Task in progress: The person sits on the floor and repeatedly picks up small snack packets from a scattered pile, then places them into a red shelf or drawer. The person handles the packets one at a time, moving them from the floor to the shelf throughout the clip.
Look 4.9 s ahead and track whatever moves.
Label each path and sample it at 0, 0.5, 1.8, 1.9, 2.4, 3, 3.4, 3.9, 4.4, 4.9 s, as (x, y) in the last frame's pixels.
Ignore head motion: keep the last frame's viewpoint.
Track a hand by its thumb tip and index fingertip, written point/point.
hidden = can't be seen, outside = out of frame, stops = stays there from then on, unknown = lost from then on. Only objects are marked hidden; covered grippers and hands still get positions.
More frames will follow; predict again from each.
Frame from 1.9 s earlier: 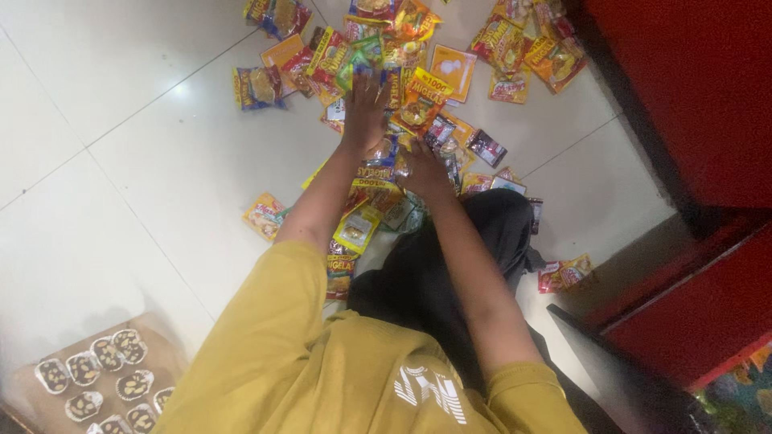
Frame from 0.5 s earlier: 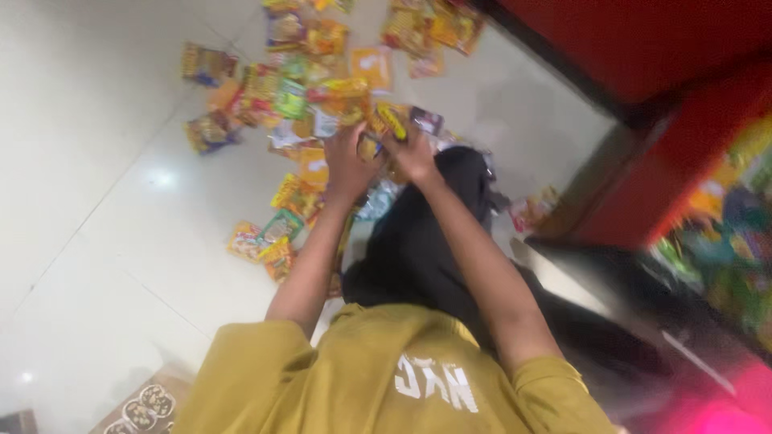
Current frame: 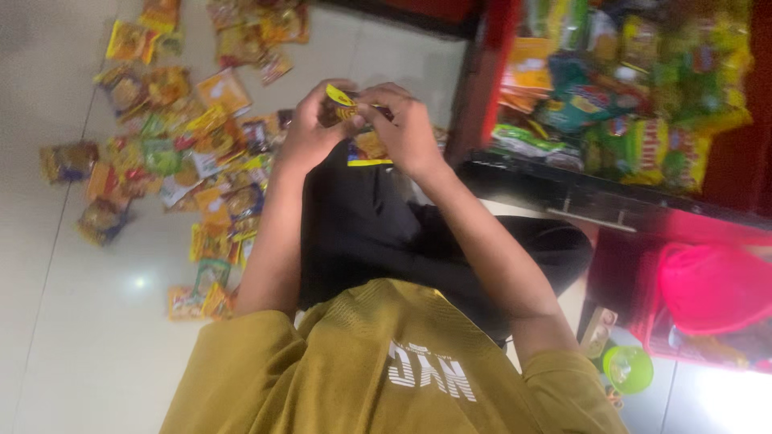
blue and yellow noodle packet: (358, 127) (551, 121) (580, 138) (572, 145) (580, 144) (582, 144) (579, 140) (602, 98) outside hidden
red drawer: (609, 102) (609, 102) (609, 102) (609, 102) (609, 102) (609, 102) (609, 102) (622, 145) (644, 160) (649, 159)
blue Frisian Flag pouch: hidden hidden (622, 89) (622, 89) (630, 98) (634, 96) (616, 97) (621, 98) (627, 100) (628, 104)
teal Sedaap packet: (581, 99) hidden (678, 118) (671, 121) (682, 122) (730, 126) outside stops
left hand: (362, 120)/(353, 87) (545, 96)/(526, 85) (559, 117)/(587, 110) (566, 120)/(590, 111) (567, 123)/(613, 77) (570, 132)/(617, 71) (573, 131)/(571, 107) (597, 85)/(599, 64) outside outside
right hand: (366, 110)/(363, 100) (586, 104)/(603, 70) (597, 163)/(606, 131) (583, 163)/(588, 131) (591, 161)/(643, 104) (590, 159)/(645, 103) (601, 154)/(653, 86) (629, 87)/(626, 82) (612, 102)/(634, 73) (609, 108)/(633, 76)

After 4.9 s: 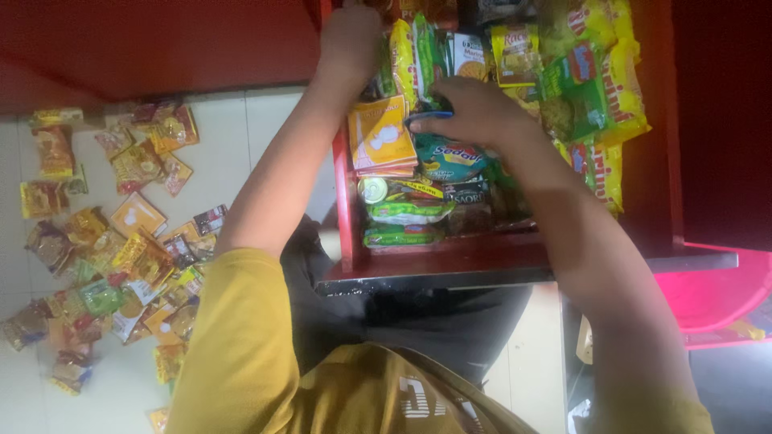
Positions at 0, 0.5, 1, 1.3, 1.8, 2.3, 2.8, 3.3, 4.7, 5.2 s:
blue and yellow noodle packet: hidden hidden hidden hidden hidden hidden hidden (380, 22) (346, 43) hidden
red drawer: (507, 139) (506, 143) (514, 149) (525, 154) (528, 157) (507, 136) stops
blue Frisian Flag pouch: (434, 119) (434, 123) (440, 132) (454, 133) (462, 140) (465, 140) (464, 139) (467, 142) (434, 146) (362, 158)
left hand: (374, 34)/(373, 26) (372, 6)/(374, 9) (376, 18)/(380, 11) (392, 21)/(387, 13) (381, 30)/(371, 12) (400, 44)/(382, 38) (397, 47)/(375, 30) (386, 94)/(380, 36) (237, 232)/(177, 210) (220, 292)/(162, 291)
right hand: (416, 133)/(432, 90) (415, 148)/(434, 107) (425, 155)/(443, 119) (437, 157)/(454, 111) (442, 173)/(454, 137) (444, 172)/(457, 142) (447, 175)/(455, 140) (449, 176)/(456, 140) (418, 149)/(440, 101) (264, 288)/(239, 220)

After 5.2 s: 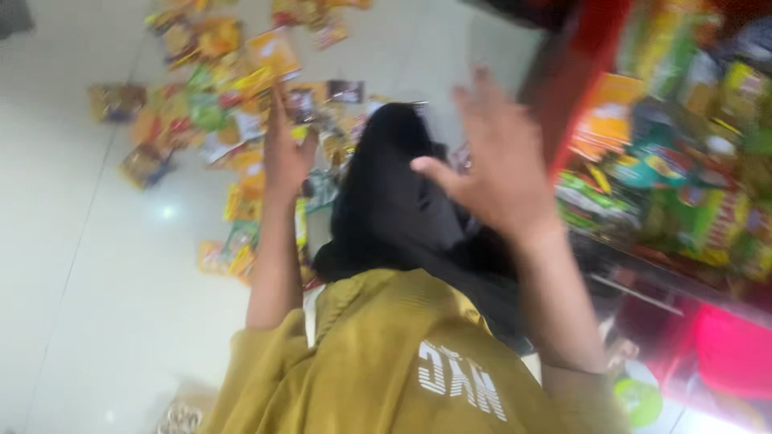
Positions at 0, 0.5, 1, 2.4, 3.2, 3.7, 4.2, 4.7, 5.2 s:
small white sachet: hidden (269, 112) (269, 112) (269, 112) (269, 112) (268, 99) (269, 96) (257, 91) (256, 100)
left hand: (314, 128)/(270, 88) (287, 157)/(261, 137) (311, 104)/(291, 80) (339, 86)/(331, 65) (339, 116)/(330, 89) (314, 119)/(292, 92) (281, 103)/(257, 80) (288, 82)/(265, 59) (287, 90)/(261, 68)
right hand: (421, 163)/(458, 84) (340, 134)/(344, 96) (339, 126)/(341, 91) (346, 122)/(353, 86) (344, 120)/(351, 90) (347, 131)/(346, 101) (338, 126)/(334, 87) (334, 103)/(339, 93) (304, 23)/outside

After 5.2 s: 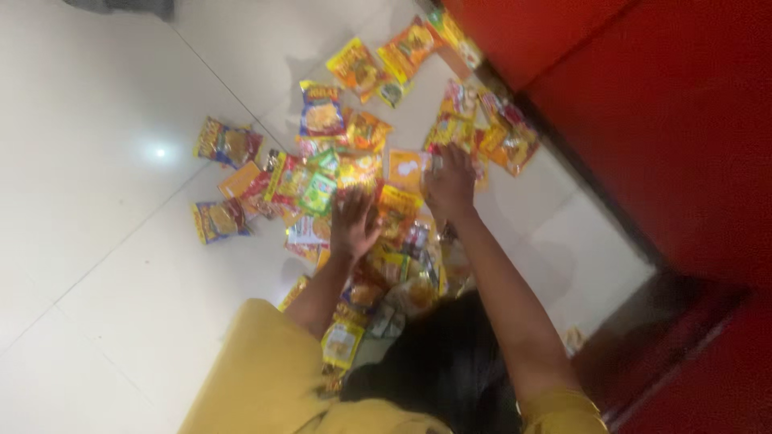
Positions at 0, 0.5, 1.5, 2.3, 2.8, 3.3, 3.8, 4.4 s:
yellow Gunung Satria tea box: (456, 39) (456, 39) (401, 95) (420, 162) (464, 238) (662, 432) outside outside
small white sachet: (344, 202) (339, 207) (334, 206) (340, 182) hidden hidden hidden hidden
left hand: (380, 218)/(370, 190) (373, 221)/(365, 192) (371, 218)/(364, 190) (375, 191)/(367, 165) (427, 192)/(433, 169) (626, 398)/(655, 357) outside outside
right hand: (428, 171)/(441, 147) (438, 100)/(464, 62) (404, 129)/(426, 92) (427, 190)/(455, 152) (494, 254)/(502, 229) outside outside outside

